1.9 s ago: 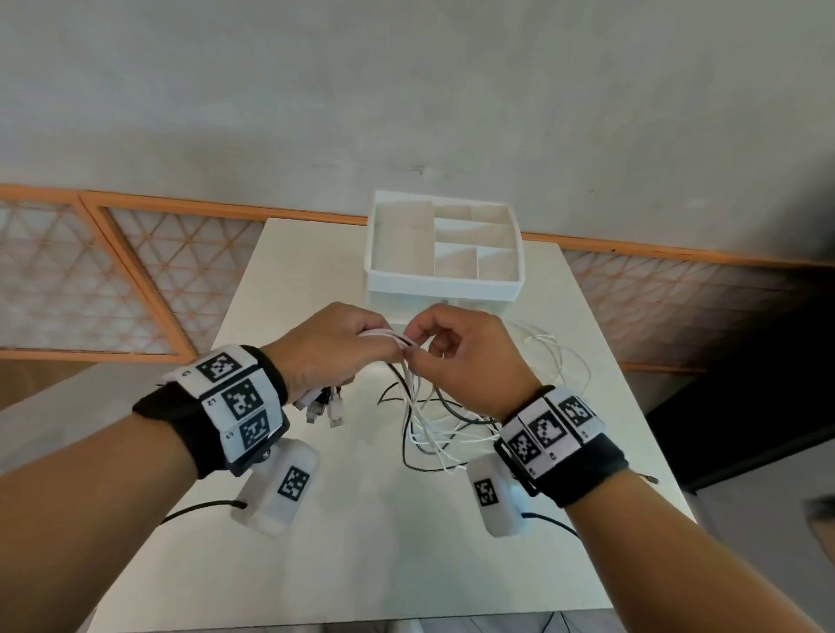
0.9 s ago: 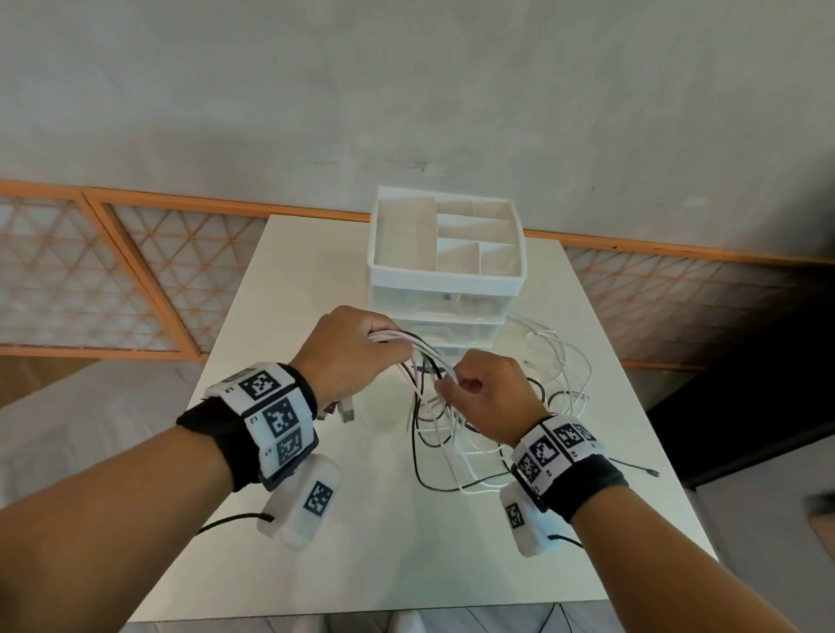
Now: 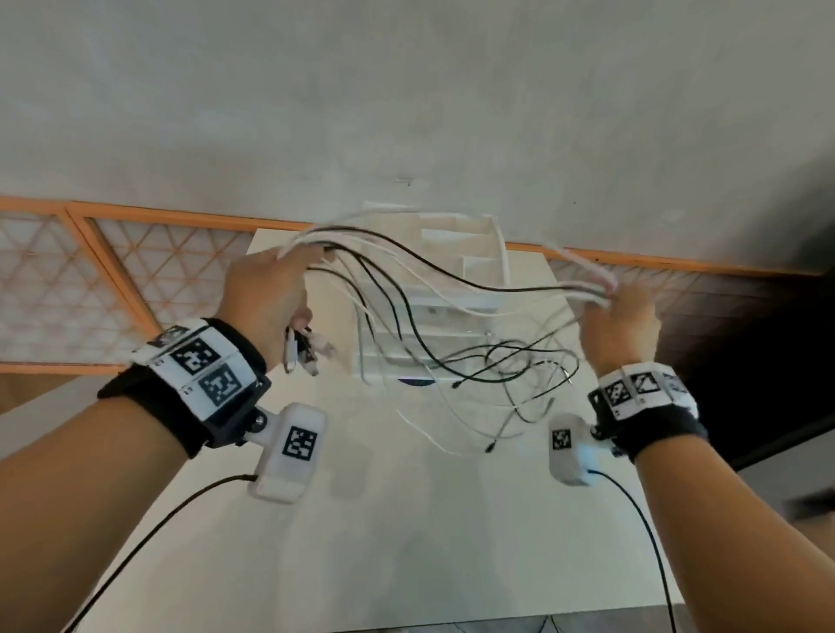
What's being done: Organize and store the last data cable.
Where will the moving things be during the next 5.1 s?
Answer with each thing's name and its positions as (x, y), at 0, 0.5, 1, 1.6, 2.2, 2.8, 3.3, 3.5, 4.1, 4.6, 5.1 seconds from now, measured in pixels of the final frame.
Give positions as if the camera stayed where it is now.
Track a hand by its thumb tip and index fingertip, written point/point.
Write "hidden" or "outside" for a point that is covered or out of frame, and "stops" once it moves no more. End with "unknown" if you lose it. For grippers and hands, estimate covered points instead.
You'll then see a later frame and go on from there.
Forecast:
bundle of black and white data cables: (431, 313) (452, 371) (409, 363) (396, 373) (411, 325) (409, 358) (420, 367) (410, 370) (441, 342) (424, 308) (418, 309)
left hand: (326, 250)/(319, 261) (363, 307)/(357, 319) (326, 296)/(314, 304) (358, 301)/(359, 311) (363, 280)/(331, 325) (369, 315)/(351, 371) (356, 363)/(372, 418) (433, 305)/(459, 362) (430, 272)/(392, 320) (380, 250)/(356, 304) (378, 258)/(348, 313)
right hand: (597, 297)/(581, 298) (595, 249)/(589, 249) (531, 400)/(548, 401) (538, 366)/(559, 329) (436, 346)/(435, 360) (405, 369)/(410, 375) (471, 355)/(452, 358) (434, 357)/(428, 364) (430, 363)/(447, 366) (520, 319)/(535, 340) (542, 271)/(522, 300)

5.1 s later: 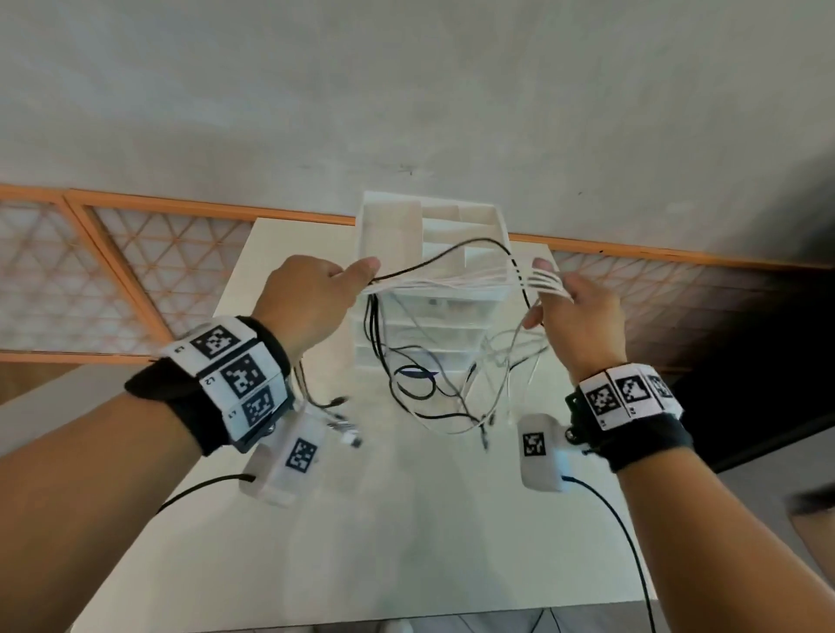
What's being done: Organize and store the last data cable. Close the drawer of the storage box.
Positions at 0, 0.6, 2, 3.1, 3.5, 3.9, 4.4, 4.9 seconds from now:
bundle of black and white data cables: (417, 300) (406, 301) (390, 294) (382, 307) (387, 299) (389, 324) (371, 313) (374, 280)
left hand: (376, 247)/(345, 304) (360, 249)/(328, 296) (334, 238)/(303, 290) (302, 219)/(295, 268) (309, 219)/(297, 273) (356, 240)/(321, 286) (323, 211)/(292, 270) (362, 150)/(325, 217)
right hand: (545, 262)/(525, 291) (541, 267)/(526, 296) (536, 271)/(530, 296) (563, 361)/(553, 366) (637, 274)/(616, 278) (599, 260)/(549, 276) (547, 355)/(559, 343) (531, 378)/(537, 348)

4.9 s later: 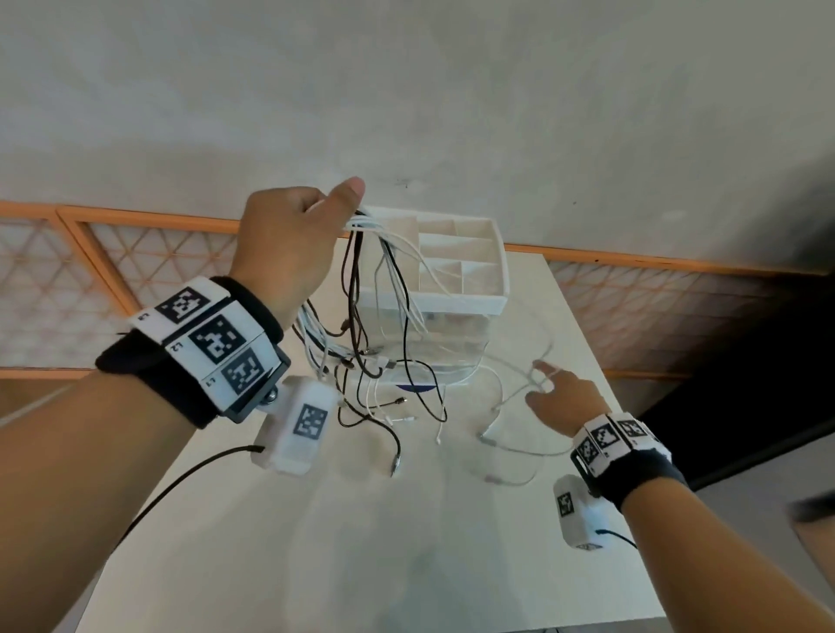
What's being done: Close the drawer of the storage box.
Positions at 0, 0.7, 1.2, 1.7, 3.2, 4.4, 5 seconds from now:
bundle of black and white data cables: (372, 300) (380, 306) (360, 336) (395, 319) (415, 351) (452, 351) (492, 231)
left hand: (359, 172)/(322, 237) (358, 192)/(328, 253) (297, 249)/(287, 304) (402, 207)/(349, 262) (448, 263)/(407, 309) (429, 333)/(401, 384) (382, 273)/(374, 329)
right hand: (531, 392)/(536, 361) (468, 414)/(468, 427) (559, 346)/(567, 378) (451, 356)/(485, 269) (402, 312)/(422, 309) (513, 353)/(517, 369) (590, 154)/(582, 138)

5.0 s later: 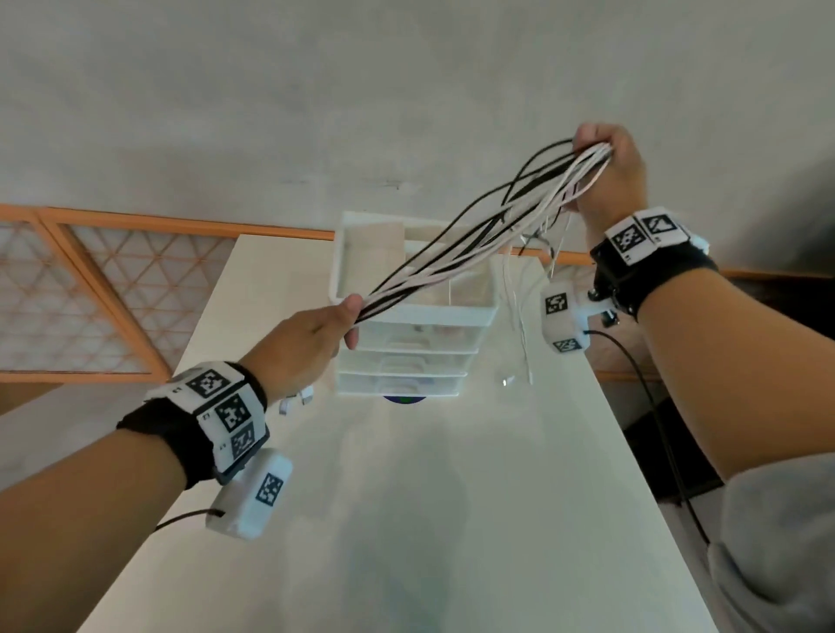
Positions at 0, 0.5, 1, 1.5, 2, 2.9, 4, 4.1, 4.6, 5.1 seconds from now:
bundle of black and white data cables: (476, 244) (454, 399) (428, 473) (347, 530) (354, 530) (428, 530) (365, 512) (360, 511) (367, 514) (365, 479)
left hand: (357, 290)/(351, 348) (361, 381)/(343, 423) (402, 487)/(370, 483) (341, 532)/(338, 531) (348, 556)/(350, 524) (405, 486)/(399, 514) (328, 465)/(337, 491) (325, 450)/(330, 487) (374, 442)/(377, 451) (345, 434)/(302, 502)
right hand: (581, 161)/(573, 144) (548, 407)/(531, 395) (409, 503)/(407, 439) (329, 549)/(318, 510) (353, 542)/(319, 498) (389, 540)/(384, 478) (322, 527)/(325, 486) (314, 529)/(325, 488) (353, 521)/(373, 536) (380, 478)/(402, 504)

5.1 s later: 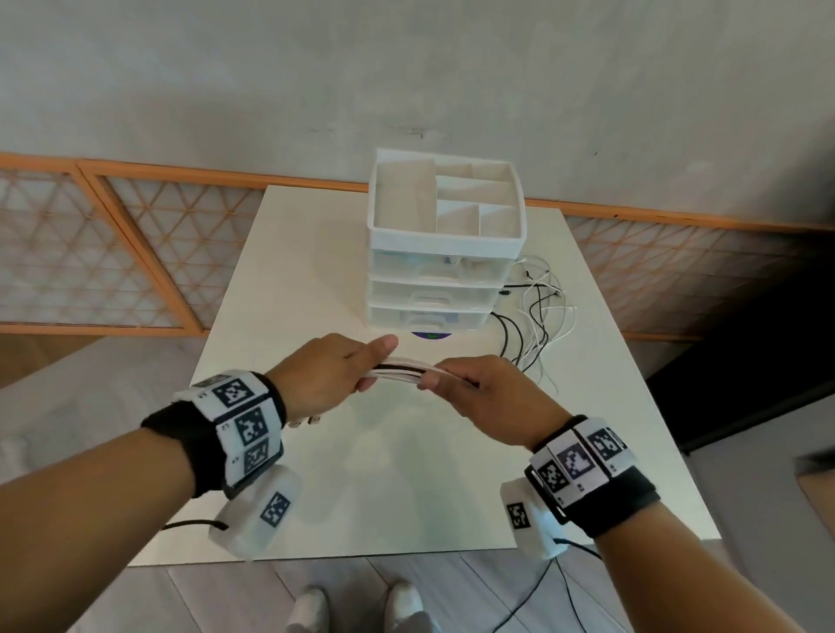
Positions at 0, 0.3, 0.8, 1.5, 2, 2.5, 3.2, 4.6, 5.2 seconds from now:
bundle of black and white data cables: (411, 372) (419, 319) (396, 325) (401, 334) (382, 353) (384, 354) (378, 349) (332, 272) (354, 314)
left hand: (393, 331)/(358, 388) (341, 255)/(344, 312) (451, 316)/(415, 362) (434, 357)/(422, 389) (413, 324)/(390, 363) (422, 355)/(373, 373) (390, 371)/(366, 388) (350, 209)/(358, 256) (402, 300)/(390, 333)
right hand: (424, 370)/(442, 398) (459, 347)/(435, 358) (409, 375)/(398, 394) (414, 318)/(402, 313) (444, 402)/(465, 421) (412, 401)/(446, 413) (432, 350)/(459, 363) (454, 350)/(460, 343) (402, 396)/(434, 409)

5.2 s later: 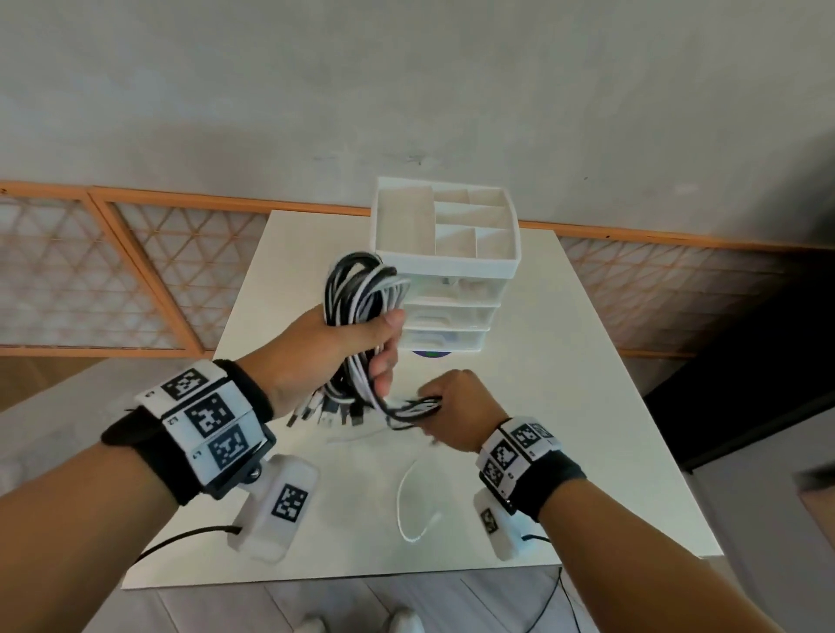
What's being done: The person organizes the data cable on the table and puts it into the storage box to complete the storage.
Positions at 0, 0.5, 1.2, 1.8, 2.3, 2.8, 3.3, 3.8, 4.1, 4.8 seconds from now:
bundle of black and white data cables: (359, 333) (406, 385) (366, 346) (365, 327) (349, 316) (346, 315) (404, 365) (365, 344) (374, 348) (381, 354)
left hand: (405, 319)/(394, 350) (435, 405)/(410, 413) (385, 350)/(387, 359) (417, 310)/(416, 331) (398, 302)/(394, 318) (393, 321)/(388, 312) (420, 408)/(417, 395) (385, 360)/(384, 349) (405, 367)/(406, 354) (411, 373)/(413, 358)
right hand: (404, 413)/(435, 425) (449, 372)/(453, 379) (440, 329)/(434, 350) (387, 360)/(374, 327) (388, 371)/(396, 305) (388, 409)/(413, 425) (405, 391)/(404, 344) (436, 325)/(419, 360) (414, 346)/(397, 361) (411, 344)/(423, 320)

